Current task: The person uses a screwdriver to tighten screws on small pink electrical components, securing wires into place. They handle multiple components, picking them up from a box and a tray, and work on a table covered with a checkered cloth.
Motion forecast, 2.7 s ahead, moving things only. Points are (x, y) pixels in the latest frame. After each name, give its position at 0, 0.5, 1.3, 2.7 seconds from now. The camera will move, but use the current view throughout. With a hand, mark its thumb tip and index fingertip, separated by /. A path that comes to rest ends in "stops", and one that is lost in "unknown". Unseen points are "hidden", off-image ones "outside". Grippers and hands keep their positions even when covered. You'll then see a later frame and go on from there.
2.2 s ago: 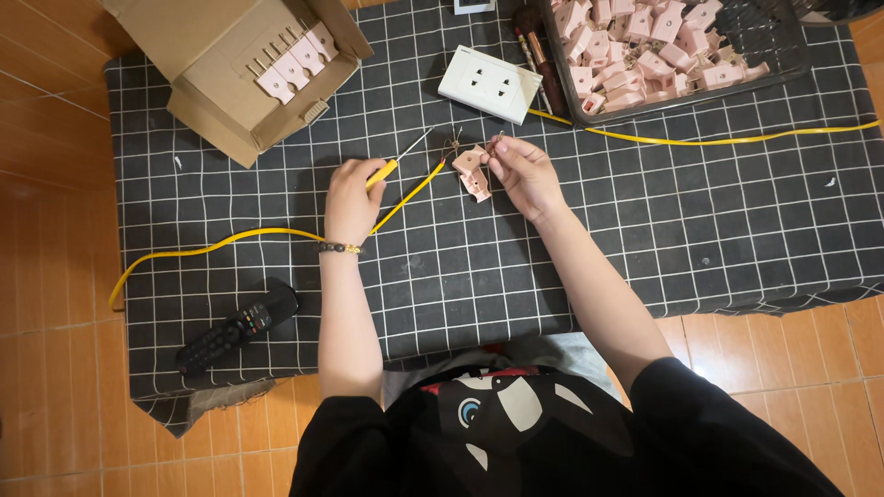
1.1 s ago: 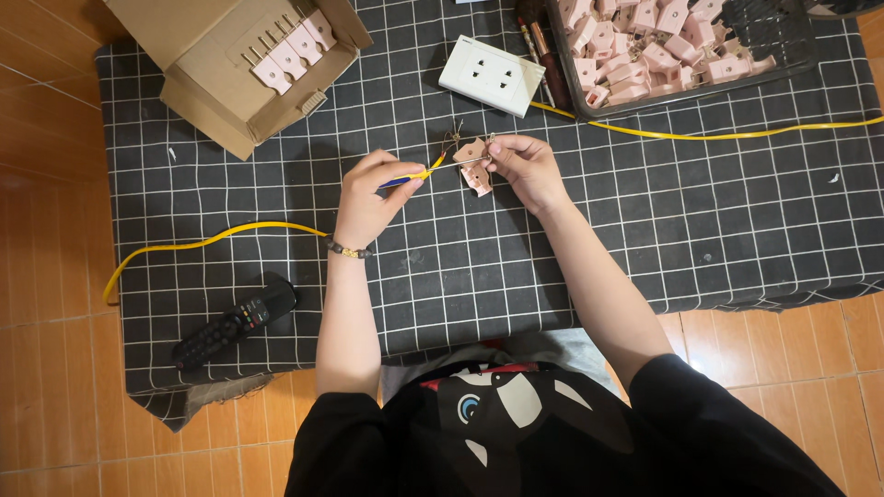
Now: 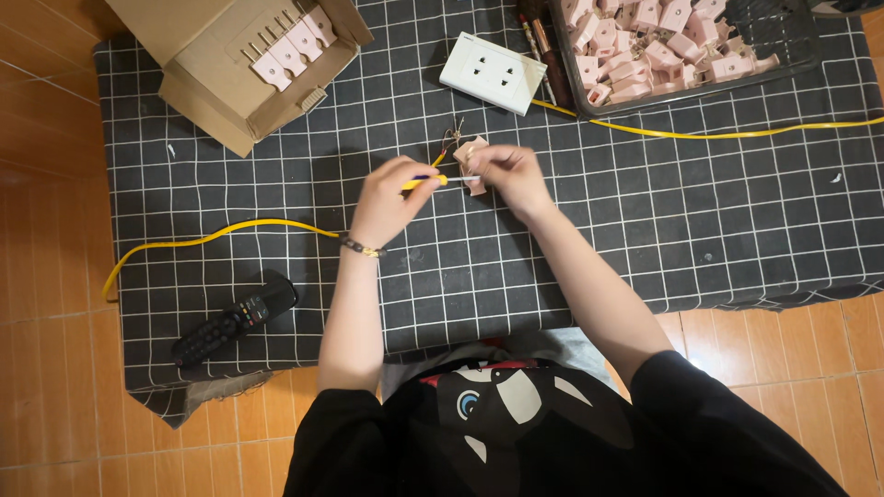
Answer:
yellow-handled screwdriver: (439, 181) (414, 170) stops
small metal plug prong: (472, 164) (490, 145) stops
left hand: (438, 180)/(438, 172) (417, 166)/(411, 163) (418, 166)/(413, 171) (411, 163)/(418, 158)
right hand: (463, 158)/(463, 154) (488, 133)/(482, 127) (488, 137)/(484, 131) (478, 138)/(479, 132)

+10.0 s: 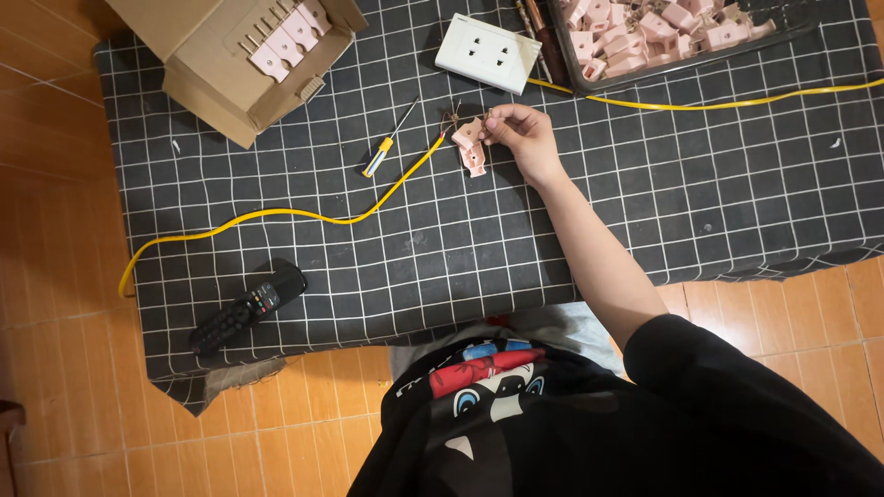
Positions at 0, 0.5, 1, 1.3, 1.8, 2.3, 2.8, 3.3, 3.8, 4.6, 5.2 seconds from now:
yellow cable with stripped end: (282, 211) (282, 211) (282, 211) (274, 207) (276, 193) (275, 189) (276, 187) (277, 188) (275, 191) (274, 195) (275, 199)
right hand: (480, 113)/(480, 110) (485, 114)/(484, 113) (484, 107)/(483, 105) (480, 103)/(479, 101) (497, 96)/(496, 94) (486, 107)/(482, 103) (489, 110)/(485, 104) (485, 109)/(483, 103) (486, 106)/(480, 104) (475, 136)/(474, 129) (468, 128)/(469, 123)

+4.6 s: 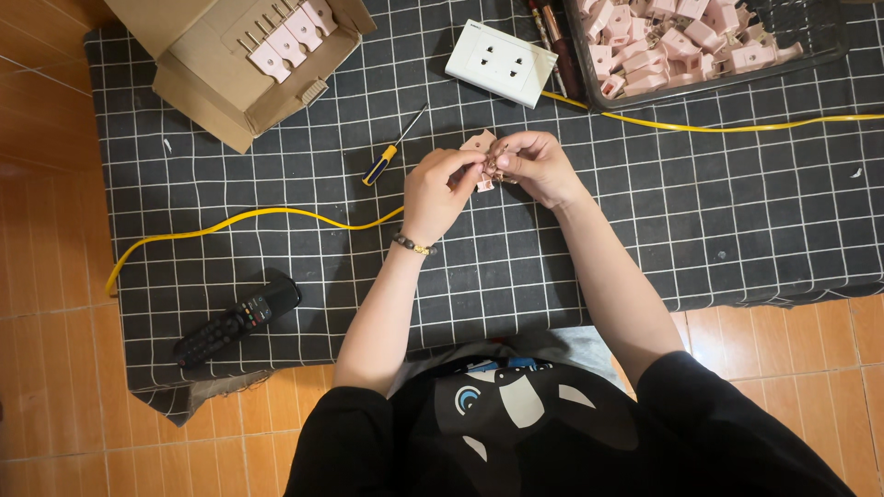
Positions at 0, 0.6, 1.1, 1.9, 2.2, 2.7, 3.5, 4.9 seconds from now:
yellow-handled screwdriver: (394, 148) (394, 148) (394, 148) (433, 143) (425, 139) (427, 158) (430, 168) (438, 176)
left hand: (479, 164)/(484, 160) (478, 167)/(480, 167) (401, 163)/(392, 140) (407, 135)/(408, 133) (402, 131)/(408, 126) (424, 140)/(412, 144) (414, 153)/(421, 144) (420, 159)/(431, 147)
right hand: (490, 155)/(489, 147) (483, 146)/(484, 141) (496, 134)/(496, 127) (500, 129)/(506, 129) (498, 129)/(503, 128) (493, 130)/(499, 130) (480, 145)/(488, 140) (482, 143)/(489, 140)

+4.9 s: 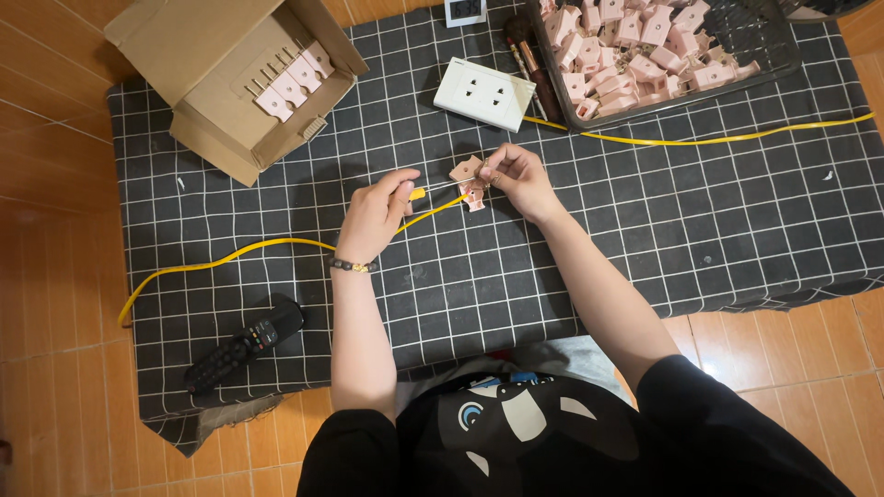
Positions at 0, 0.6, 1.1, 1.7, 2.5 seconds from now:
yellow-handled screwdriver: (420, 192) (412, 180) (409, 172) stops
small metal plug prong: (485, 171) (486, 164) (485, 157) (459, 136) (466, 138)
pink plug casing half: (472, 196) (472, 196) (472, 196) (471, 191) (495, 172)
left hand: (410, 182)/(421, 170) (404, 173)/(411, 153) (428, 178)/(426, 168) (440, 178)/(438, 170) (448, 178)/(445, 171)
right hand: (468, 165)/(474, 161) (472, 153)/(479, 152) (475, 152)/(479, 148) (458, 203)/(464, 161) (488, 144)/(482, 139)

